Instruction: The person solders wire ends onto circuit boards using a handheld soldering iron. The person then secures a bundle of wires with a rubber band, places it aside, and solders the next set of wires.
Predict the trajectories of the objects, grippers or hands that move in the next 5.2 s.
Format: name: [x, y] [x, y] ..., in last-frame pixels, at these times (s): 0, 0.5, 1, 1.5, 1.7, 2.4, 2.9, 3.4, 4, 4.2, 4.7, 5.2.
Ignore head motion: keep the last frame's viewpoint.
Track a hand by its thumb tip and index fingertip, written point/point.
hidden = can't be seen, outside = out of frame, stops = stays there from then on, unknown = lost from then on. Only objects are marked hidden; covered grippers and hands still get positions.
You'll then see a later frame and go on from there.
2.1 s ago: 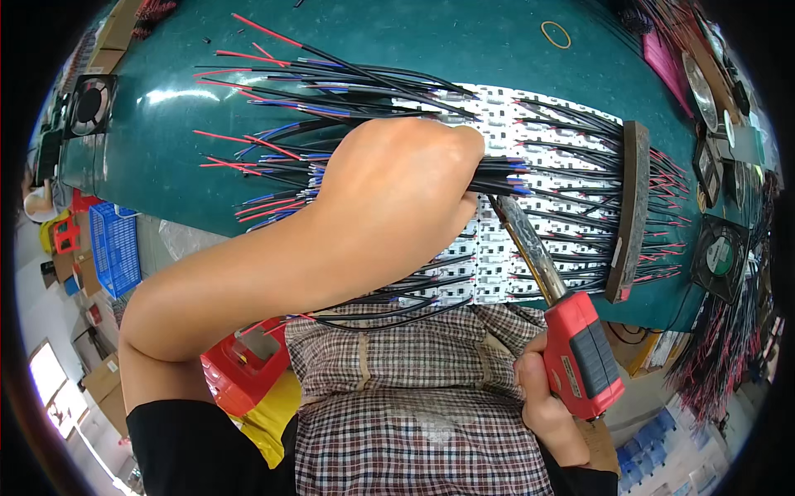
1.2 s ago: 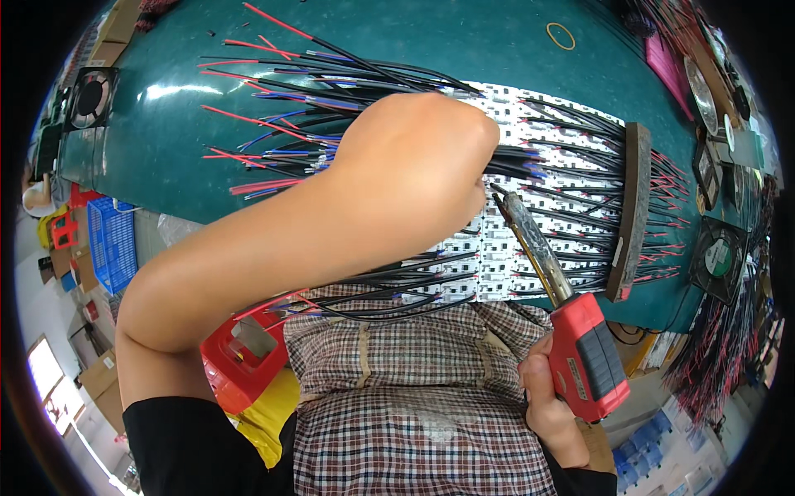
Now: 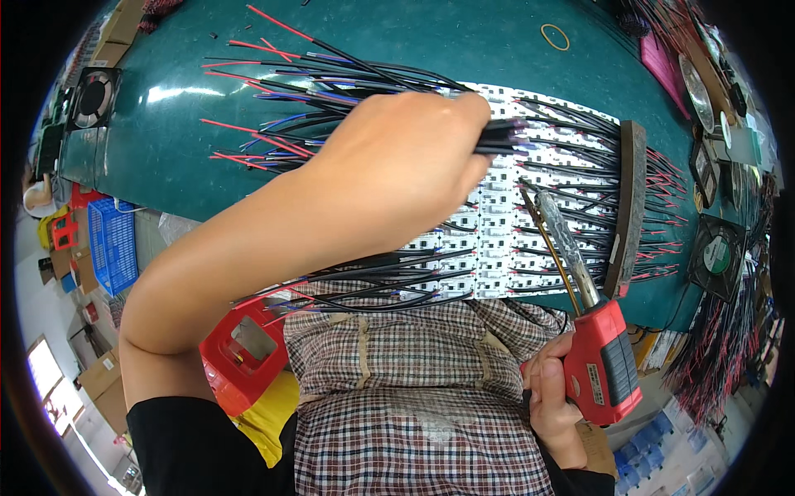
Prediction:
red soldering iron gun: [594, 334] [590, 336] [574, 342] [562, 334] [562, 330] [567, 334] [560, 334] [582, 343] [588, 354] [580, 360] [563, 351] [556, 350]
bundle of black wires with blue and white tips: [420, 139] [325, 355] [425, 199] [425, 193] [426, 194] [426, 191] [427, 187] [429, 187] [430, 197] [419, 219] [419, 223] [425, 218]
left hand: [475, 163]/[462, 130] [375, 310]/[357, 282] [463, 207]/[455, 180] [461, 208]/[446, 190] [464, 208]/[452, 189] [463, 200]/[449, 186] [463, 204]/[453, 181] [461, 202]/[451, 184] [464, 199]/[484, 172] [457, 229]/[460, 202] [457, 233]/[453, 209] [462, 229]/[450, 213]
right hand: [538, 361]/[548, 353] [539, 361]/[546, 351] [516, 375]/[527, 345] [504, 371]/[516, 355] [502, 366]/[513, 350] [510, 371]/[519, 354] [505, 371]/[513, 354] [528, 370]/[539, 368] [537, 378]/[545, 366] [527, 386]/[540, 360] [506, 385]/[515, 372] [503, 382]/[512, 367]

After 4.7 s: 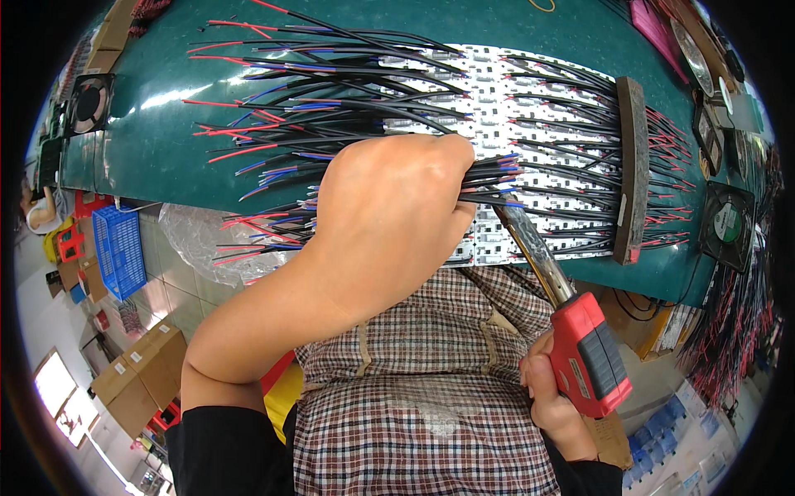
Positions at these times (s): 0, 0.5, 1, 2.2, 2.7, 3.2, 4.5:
red soldering iron gun: [576, 326] [569, 324] [577, 328] [597, 333] [596, 346] [576, 338] [565, 320]
bundle of black wires with blue and white tips: [412, 188] [418, 183] [421, 176] [408, 159] [414, 211] [409, 210] [415, 182]
left hand: [454, 198]/[447, 172] [459, 193]/[444, 176] [458, 187]/[441, 172] [461, 178]/[448, 154] [457, 202]/[456, 185] [461, 212]/[440, 204] [456, 193]/[443, 181]
right hand: [518, 365]/[527, 350] [514, 362]/[523, 344] [518, 369]/[527, 350] [539, 364]/[547, 361] [539, 376]/[548, 366] [515, 379]/[523, 360] [509, 359]/[519, 337]

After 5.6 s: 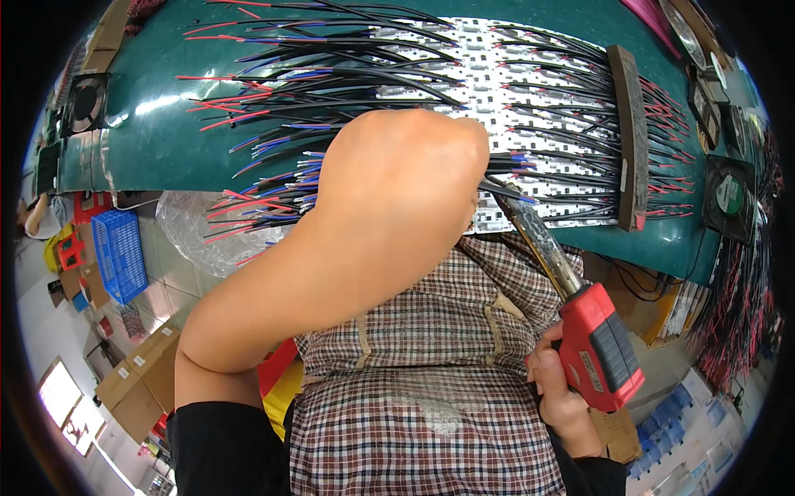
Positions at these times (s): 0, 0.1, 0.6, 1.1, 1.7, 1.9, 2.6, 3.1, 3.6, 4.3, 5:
red soldering iron gun: [586, 317] [586, 316] [576, 309] [576, 315] [598, 314] [604, 318] [577, 325] [567, 321] [575, 326] [565, 325] [588, 327]
bundle of black wires with blue and white tips: [420, 171] [415, 168] [418, 171] [422, 172] [408, 158] [398, 137] [412, 193] [413, 192] stops
left hand: [455, 181]/[442, 168] [456, 179]/[442, 165] [460, 177]/[446, 165] [458, 182]/[445, 175] [451, 168]/[449, 141] [447, 132]/[449, 106] [460, 196]/[445, 182] [460, 197]/[441, 186] [456, 204]/[443, 184] [457, 203]/[445, 192] [456, 198]/[447, 180]
right hand: [527, 362]/[539, 331] [524, 359]/[536, 330] [519, 350]/[528, 334] [518, 355]/[528, 336] [539, 351]/[552, 317] [545, 353]/[559, 326] [523, 362]/[530, 346] [518, 358]/[525, 344] [522, 363]/[531, 347] [514, 363]/[523, 344] [529, 362]/[532, 346]

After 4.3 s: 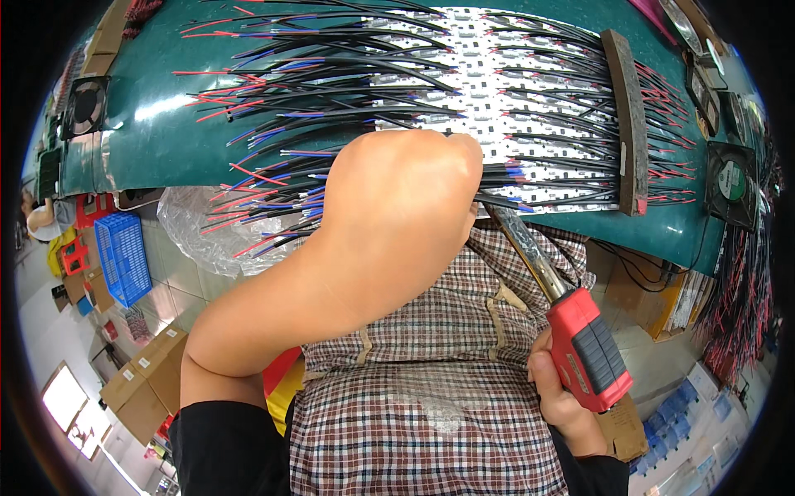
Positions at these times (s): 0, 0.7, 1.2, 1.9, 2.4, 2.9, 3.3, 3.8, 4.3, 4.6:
red soldering iron gun: [573, 321] [596, 324] [604, 328] [576, 330] [570, 324] [576, 331] stops
bundle of black wires with blue and white tips: [419, 184] [417, 181] [381, 123] [413, 214] [416, 216] [418, 209] [415, 198] [417, 198] [427, 209] [425, 208]
left hand: [459, 196]/[446, 184] [457, 191]/[447, 172] [414, 99]/[434, 67] [462, 206]/[441, 203] [465, 210]/[443, 204] [458, 216]/[447, 194] [465, 203]/[449, 187] [466, 208]/[450, 189] [455, 216]/[456, 207] [454, 214]/[454, 202]
right hand: [521, 361]/[530, 342] [536, 360]/[539, 344] [548, 357]/[562, 348] [525, 367]/[533, 352] [524, 360]/[531, 345] [525, 365]/[535, 349] [523, 363]/[532, 347] [523, 365]/[530, 351] [521, 368]/[530, 353] [524, 363]/[532, 345]

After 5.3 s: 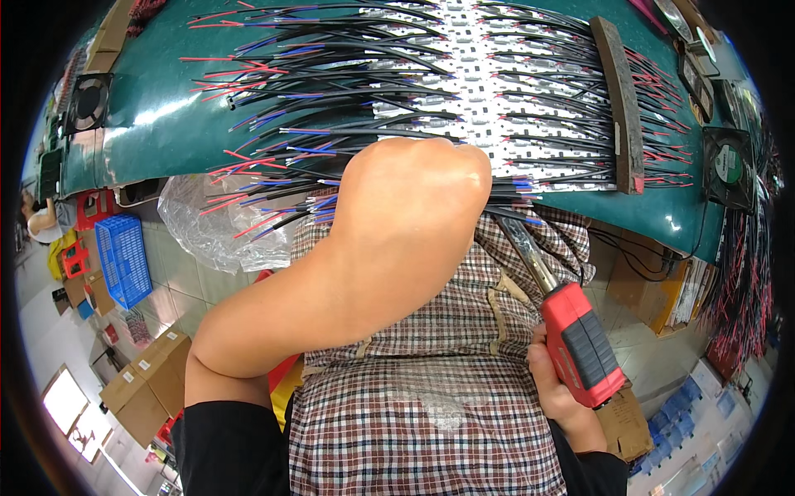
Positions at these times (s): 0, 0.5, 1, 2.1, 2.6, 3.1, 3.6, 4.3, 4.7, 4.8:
red soldering iron gun: [568, 319] [587, 323] [581, 320] [583, 325] [609, 309] [697, 274] [669, 113] [733, 162] [724, 170] [724, 167]
bundle of black wires with blue and white tips: [424, 198] [420, 196] [409, 190] [420, 201] [412, 192] [473, 252] [456, 255] [461, 257] [412, 261] [414, 260]
dark metal weight bar: [622, 104] [622, 104] [622, 104] [622, 104] [622, 104] [622, 104] [623, 104] [700, 141] [691, 153] [692, 151]
left hand: [450, 202]/[452, 197] [450, 201]/[449, 192] [450, 199]/[438, 186] [449, 201]/[446, 196] [440, 201]/[444, 182] [482, 261]/[532, 212] [477, 249]/[525, 189] [479, 258]/[519, 180] [448, 269]/[449, 175] [452, 277]/[456, 176]
right hand: [521, 352]/[529, 338] [532, 356]/[539, 338] [529, 355]/[539, 336] [530, 358]/[540, 345] [557, 338]/[566, 334] [651, 290]/[653, 281] [636, 141]/[683, 125] [672, 136]/[719, 152] [667, 149]/[717, 163] [669, 148]/[720, 163]

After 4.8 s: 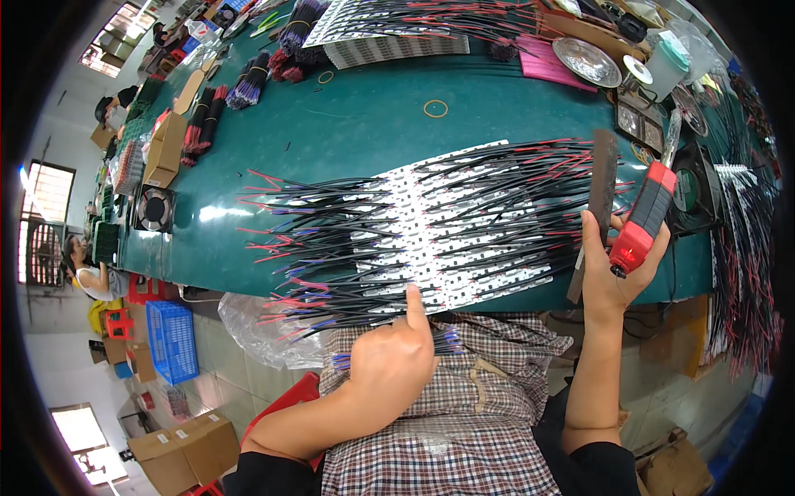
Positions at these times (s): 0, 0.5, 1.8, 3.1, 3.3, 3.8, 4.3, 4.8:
red soldering iron gun: [648, 205] [668, 224] [653, 224] [645, 217] [632, 210] [602, 189] [558, 177] [654, 206]
bundle of black wires with blue and white tips: [395, 348] [393, 323] [431, 278] [402, 242] [435, 258] [371, 209] [349, 223] [317, 258]
dark metal weight bar: [598, 216] [612, 224] [593, 226] [587, 222] [580, 220] [562, 213] [536, 210] [532, 211]
left hand: [426, 358]/[416, 291] [430, 332]/[413, 269] [462, 282]/[448, 220] [433, 237]/[399, 184] [457, 240]/[437, 192] [389, 194]/[378, 186] [374, 212]/[362, 196] [352, 255]/[336, 221]
right hand: [590, 216]/[641, 205] [600, 227]/[653, 218] [583, 234]/[641, 219] [577, 235]/[636, 214] [569, 232]/[625, 209] [556, 222]/[601, 192] [540, 214]/[570, 180] [603, 253]/[631, 214]

